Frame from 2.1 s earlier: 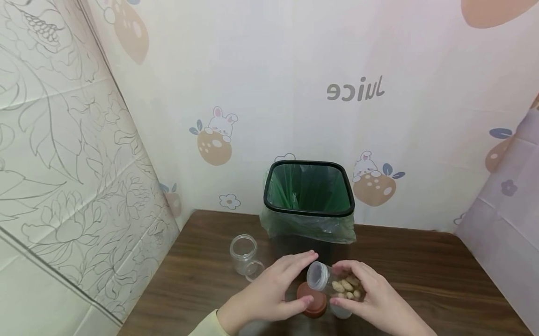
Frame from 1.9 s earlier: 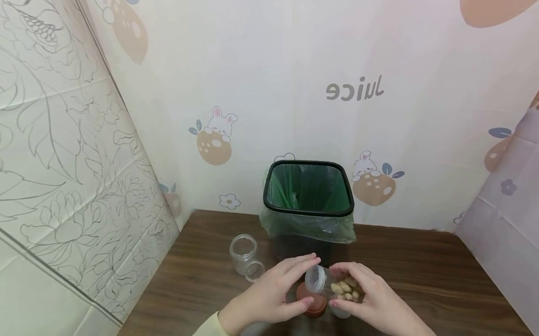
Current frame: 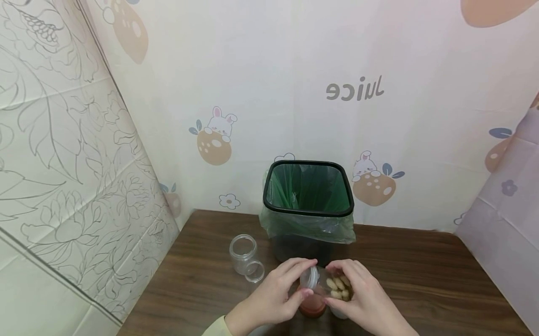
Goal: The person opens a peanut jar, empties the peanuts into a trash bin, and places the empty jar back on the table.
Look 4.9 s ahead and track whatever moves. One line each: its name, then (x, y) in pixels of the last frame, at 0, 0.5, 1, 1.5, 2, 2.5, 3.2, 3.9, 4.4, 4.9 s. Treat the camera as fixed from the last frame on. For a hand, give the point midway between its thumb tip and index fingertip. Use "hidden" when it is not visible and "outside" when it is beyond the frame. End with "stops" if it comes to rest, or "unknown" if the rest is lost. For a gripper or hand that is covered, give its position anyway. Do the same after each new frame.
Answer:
left hand: (324, 278) (324, 275) (324, 275) (322, 274) (320, 278) (322, 289) (321, 293) (321, 291) (320, 289) (322, 284)

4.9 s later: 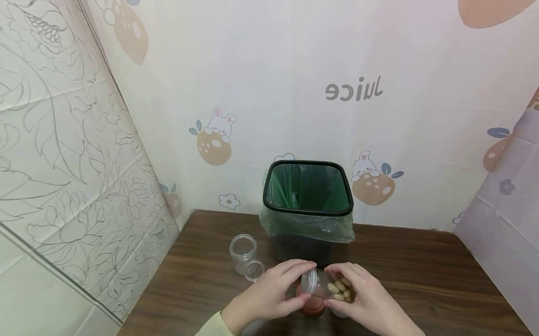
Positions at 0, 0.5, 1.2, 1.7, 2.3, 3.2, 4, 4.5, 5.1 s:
left hand: (322, 283) (321, 278) (321, 274) (318, 271) (318, 276) (322, 289) (321, 288) (322, 285) (323, 281)

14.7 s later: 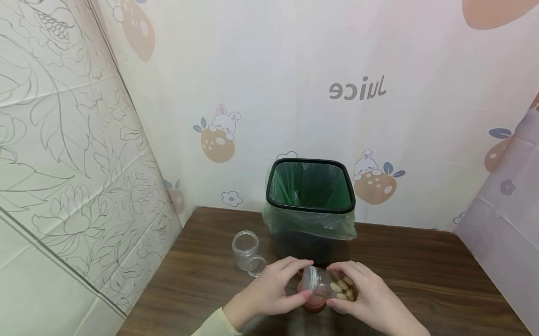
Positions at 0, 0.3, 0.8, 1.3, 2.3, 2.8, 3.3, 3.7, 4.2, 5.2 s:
clear plastic peanut jar: (331, 284) (331, 283) (332, 284) (333, 285) (333, 285) (333, 284) (333, 284) (333, 284) (336, 283) (391, 253)
small translucent screw lid: (309, 278) (307, 277) (305, 274) (298, 267) (291, 281) (291, 285) stops
left hand: (321, 280) (319, 278) (315, 273) (309, 268) (299, 284) (296, 289) (295, 286) (296, 287) (302, 291) (277, 222)
right hand: (335, 289) (335, 289) (336, 289) (338, 289) (338, 289) (338, 289) (339, 289) (338, 289) (341, 288) (397, 257)

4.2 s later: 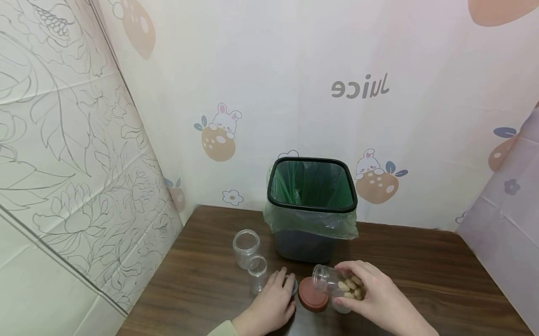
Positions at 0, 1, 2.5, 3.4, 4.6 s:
clear plastic peanut jar: (338, 283) (393, 253) (408, 192) (379, 171) (345, 176)
left hand: (303, 290) (278, 222) (294, 184) stops
right hand: (343, 288) (399, 257) (415, 191) (384, 170) (351, 177)

